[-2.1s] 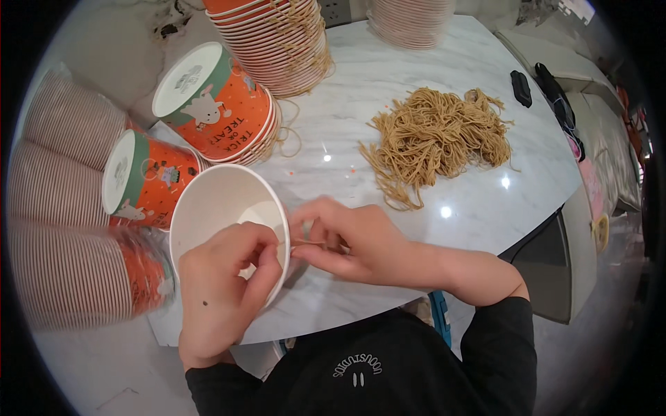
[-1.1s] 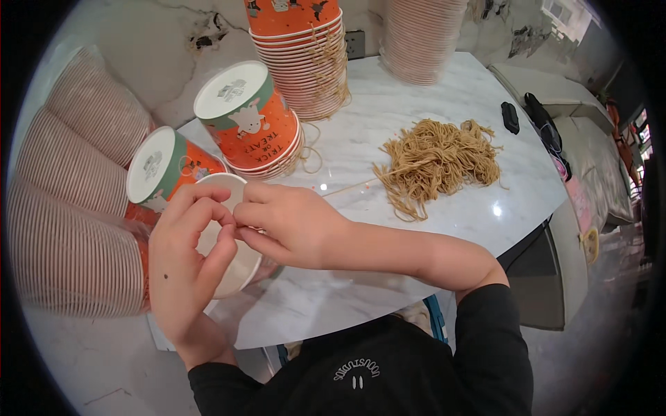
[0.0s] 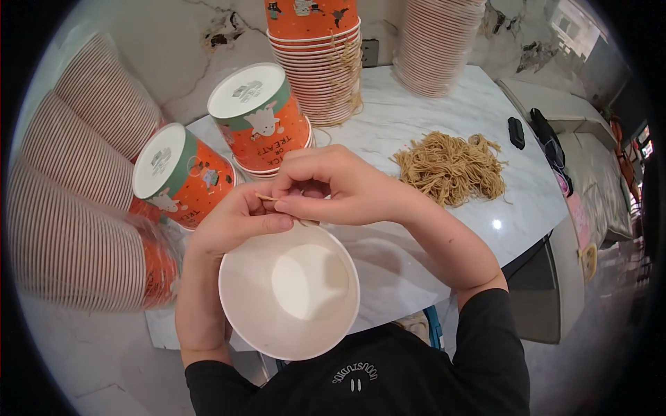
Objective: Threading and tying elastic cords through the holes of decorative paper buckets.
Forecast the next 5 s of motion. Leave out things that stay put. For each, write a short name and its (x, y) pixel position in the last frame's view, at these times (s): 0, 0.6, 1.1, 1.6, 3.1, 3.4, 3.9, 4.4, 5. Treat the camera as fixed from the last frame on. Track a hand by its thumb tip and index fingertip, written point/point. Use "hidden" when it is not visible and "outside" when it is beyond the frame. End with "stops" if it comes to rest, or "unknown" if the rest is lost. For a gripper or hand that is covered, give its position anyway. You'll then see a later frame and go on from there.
orange Halloween paper bucket with white interior: (289, 287) (283, 285) (288, 285) (294, 286) (313, 287) (314, 286) (313, 288) (312, 288) (308, 291)
tan elastic cord: (271, 199) (311, 196) (294, 193) (291, 197) (310, 210) (312, 205) (304, 208) stops
left hand: (289, 228)/(304, 197) (278, 203)/(286, 216) (279, 203)/(290, 210) (290, 208)/(285, 197) (305, 204)/(303, 197) (302, 207)/(301, 198) (300, 208)/(298, 199) (297, 206)/(296, 199) (292, 215)/(291, 209)
right hand: (285, 208)/(287, 205) (343, 207)/(347, 192) (314, 184)/(303, 175) (303, 193)/(301, 187) (328, 202)/(334, 197) (327, 203)/(325, 187) (315, 205)/(317, 198) (317, 195)/(322, 192) (314, 203)/(316, 201)

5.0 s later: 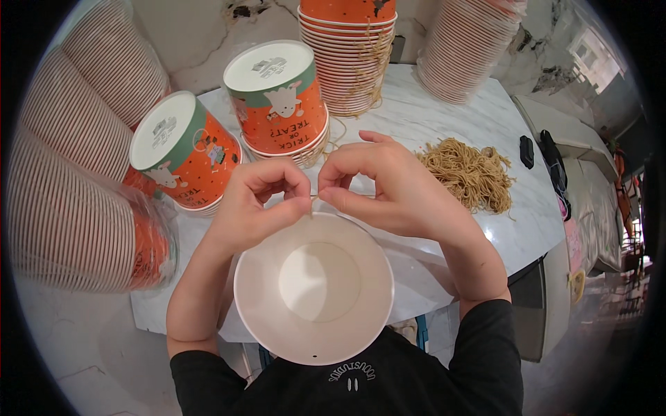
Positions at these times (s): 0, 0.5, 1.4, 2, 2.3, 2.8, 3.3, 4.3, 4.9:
left hand: (306, 205)/(304, 198) (307, 200)/(305, 196) (297, 178)/(304, 188) (303, 193)/(307, 191) (305, 193)/(308, 189) (299, 178)/(310, 185) (305, 177)/(313, 190) (305, 183)/(309, 191) (308, 188)/(310, 194)

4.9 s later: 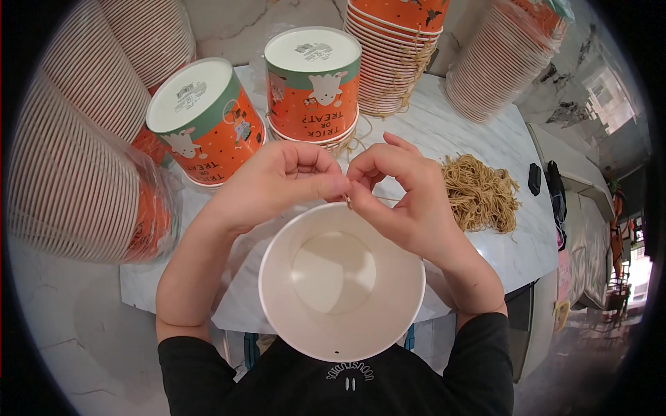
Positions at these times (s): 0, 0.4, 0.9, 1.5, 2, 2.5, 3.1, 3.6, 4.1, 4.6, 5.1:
orange Halloween paper bucket with white interior: (341, 282) (339, 281) (342, 281) (340, 277) (342, 277) (339, 276) (337, 284) (319, 267) (307, 253) (313, 267) (313, 267)
tan elastic cord: (347, 196) (356, 191) (345, 192) (343, 192) (347, 193) (336, 192) (344, 171) (304, 112) (397, 155) (363, 211) (338, 207)
left hand: (341, 180)/(341, 187) (338, 176)/(334, 178) (337, 172)/(335, 177) (332, 175)/(328, 174) (336, 179)/(330, 174) (332, 171)/(338, 157) (320, 171)/(327, 156) (264, 136)/(255, 130) (296, 154)/(300, 148) (347, 212)/(341, 183) (338, 219)/(336, 215)
right hand: (355, 189)/(358, 189) (351, 194)/(362, 186) (356, 205)/(366, 196) (361, 209)/(367, 200) (365, 211)/(371, 202) (344, 188)/(348, 174) (336, 208)/(339, 202) (399, 137)/(389, 98) (516, 94)/(486, 73) (378, 220)/(362, 127) (375, 218)/(348, 172)

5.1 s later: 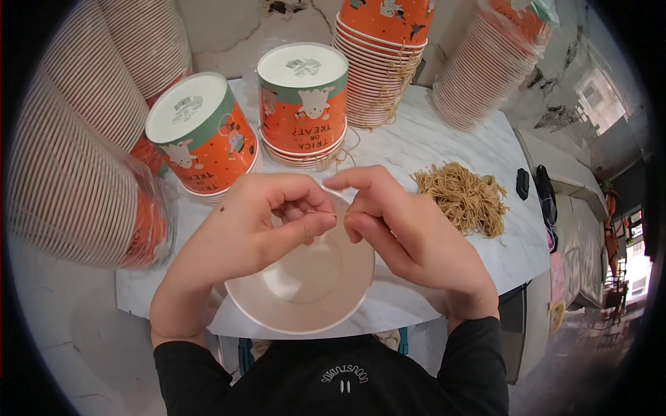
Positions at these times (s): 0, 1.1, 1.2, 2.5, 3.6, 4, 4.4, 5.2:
orange Halloween paper bucket with white interior: (302, 270) (302, 270) (302, 270) (317, 273) (327, 267) (322, 267) (331, 266) (323, 259)
tan elastic cord: (326, 213) (370, 212) (371, 210) (513, 184) (354, 198) (355, 200) (344, 199) (351, 205)
left hand: (326, 225)/(324, 222) (313, 332)/(332, 298) (309, 338)/(336, 304) (258, 333)/(284, 328) (318, 257)/(345, 205) (329, 228)/(344, 207) (326, 220)/(338, 213) (330, 199)/(339, 199)
right hand: (360, 224)/(334, 181) (377, 204)/(372, 193) (381, 202)/(377, 191) (552, 140)/(561, 131) (370, 225)/(370, 214) (370, 228)/(365, 216) (371, 232)/(355, 210) (378, 213)/(356, 194)

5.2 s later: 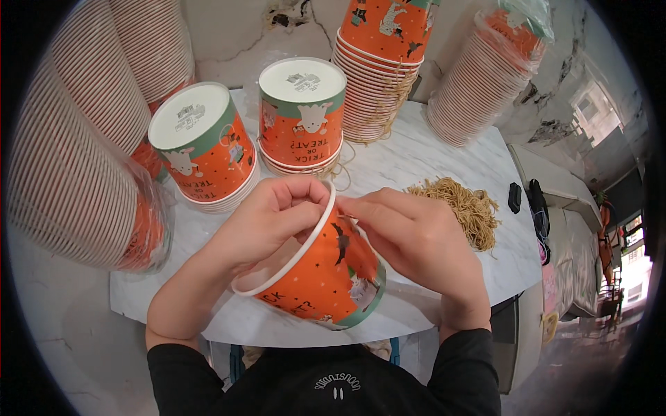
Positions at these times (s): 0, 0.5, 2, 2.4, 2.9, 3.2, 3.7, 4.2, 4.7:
orange Halloween paper bucket with white interior: (317, 268) (340, 275) (352, 310) (362, 294) (351, 296) (337, 293) (316, 303) (310, 294) (309, 286)
tan elastic cord: (346, 217) (378, 204) (334, 239) (328, 216) (327, 206) (330, 203) (315, 248) (339, 221) (321, 210)
left hand: (326, 211)/(334, 211) (324, 234)/(319, 227) (323, 241)/(327, 220) (323, 225)/(330, 209) (314, 198)/(319, 180) (312, 194)/(320, 189) (305, 220)/(324, 200) (300, 215)/(312, 195) (305, 224)/(309, 203)
right hand: (372, 226)/(351, 207) (393, 185)/(382, 178) (347, 256)/(346, 249) (343, 229)/(341, 221) (347, 239)/(340, 224) (345, 236)/(333, 221) (337, 262)/(323, 250) (345, 205)/(336, 194) (340, 208)/(338, 197)

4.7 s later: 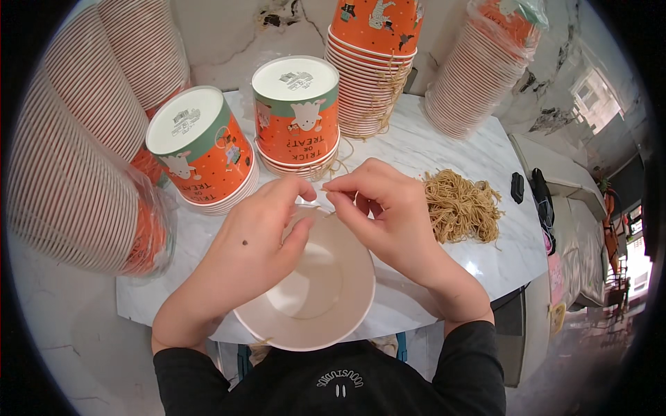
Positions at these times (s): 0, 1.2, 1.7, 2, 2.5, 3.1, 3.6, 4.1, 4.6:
orange Halloween paper bucket with white interior: (307, 283) (300, 286) (301, 285) (300, 287) (293, 293) (310, 294) (317, 290) (319, 288) (321, 287)
tan elastic cord: (317, 206) (294, 206) (309, 209) (314, 215) (320, 223) (321, 214) (313, 211) (315, 206) (323, 213)
left hand: (302, 221)/(305, 200) (304, 213)/(294, 212) (296, 204)/(304, 213) (306, 206)/(308, 210) (313, 214)/(308, 222) (314, 213)/(321, 205) (306, 202)/(304, 198) (306, 198)/(303, 196) (310, 207)/(309, 211)
right hand: (337, 203)/(334, 193) (329, 218)/(323, 198) (313, 232)/(322, 212) (316, 222)/(322, 208) (327, 225)/(329, 218) (336, 221)/(333, 215) (323, 213)/(323, 202) (326, 209)/(320, 195) (330, 207)/(332, 191)

